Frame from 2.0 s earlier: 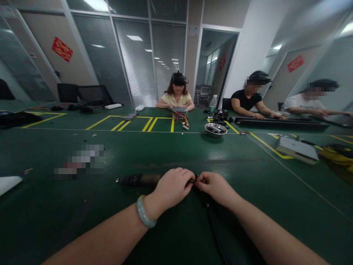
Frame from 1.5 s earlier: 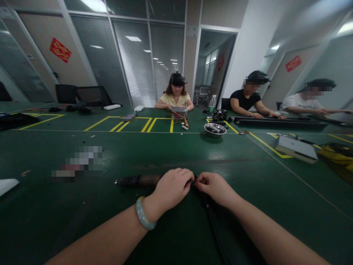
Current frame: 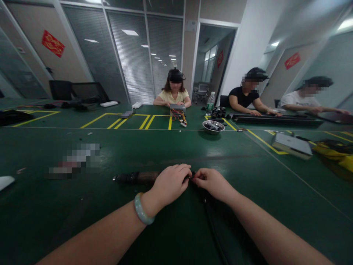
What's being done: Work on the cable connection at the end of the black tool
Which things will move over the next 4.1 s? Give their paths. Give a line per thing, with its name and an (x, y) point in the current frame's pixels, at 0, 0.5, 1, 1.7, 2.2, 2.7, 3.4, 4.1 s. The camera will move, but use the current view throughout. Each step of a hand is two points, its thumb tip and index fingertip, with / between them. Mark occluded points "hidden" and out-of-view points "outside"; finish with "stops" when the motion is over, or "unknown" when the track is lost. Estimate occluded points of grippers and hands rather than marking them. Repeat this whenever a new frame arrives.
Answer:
left hand: (174, 180)/(177, 178) (174, 180)/(177, 178) (175, 180)/(178, 179) (176, 181)/(178, 177) (176, 180)/(179, 178) (175, 181)/(180, 178) (176, 182)/(184, 171) (173, 180)/(184, 173)
right hand: (181, 181)/(182, 183) (182, 181)/(182, 184) (182, 181)/(183, 184) (182, 181)/(182, 184) (182, 180)/(182, 184) (179, 179)/(181, 182) (180, 178)/(179, 181) (180, 176)/(180, 177)

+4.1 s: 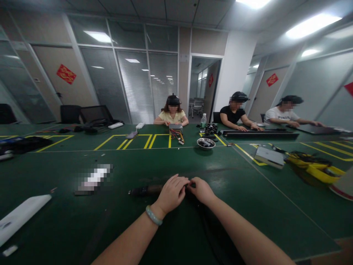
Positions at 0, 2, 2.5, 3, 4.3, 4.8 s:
left hand: (171, 190)/(178, 184) (166, 190)/(167, 181) (166, 190)/(167, 181) (144, 175)/(140, 169) (166, 182)/(166, 176) (172, 205)/(174, 189)

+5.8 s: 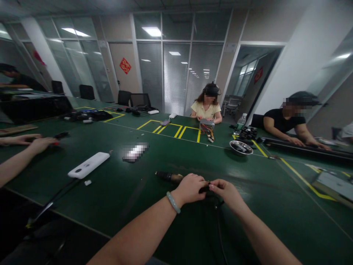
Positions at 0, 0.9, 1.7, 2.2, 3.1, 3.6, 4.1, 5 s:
black cylindrical tool with attached cable: (179, 179) (181, 181) (178, 185) (179, 186) (185, 183) (183, 183) (181, 180) (182, 177)
left hand: (193, 195)/(195, 188) (197, 191)/(199, 186) (197, 195)/(195, 189) (198, 197)/(195, 194) (204, 195)/(201, 194) (203, 195)/(202, 193) (201, 193)/(200, 188) (195, 190)/(192, 180)
right hand: (198, 187)/(197, 188) (206, 193)/(207, 195) (206, 194)/(207, 195) (204, 196)/(205, 197) (207, 195)/(208, 197) (207, 197)/(208, 198) (207, 196)/(208, 198) (208, 193)/(209, 194)

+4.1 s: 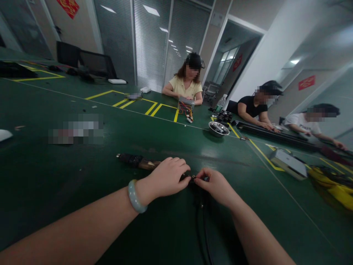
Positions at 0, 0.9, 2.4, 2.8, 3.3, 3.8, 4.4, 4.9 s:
left hand: (177, 178)/(176, 172) (170, 176)/(167, 164) (173, 176)/(173, 174) (174, 177)/(174, 174) (175, 177)/(174, 174) (173, 177)/(175, 174) stops

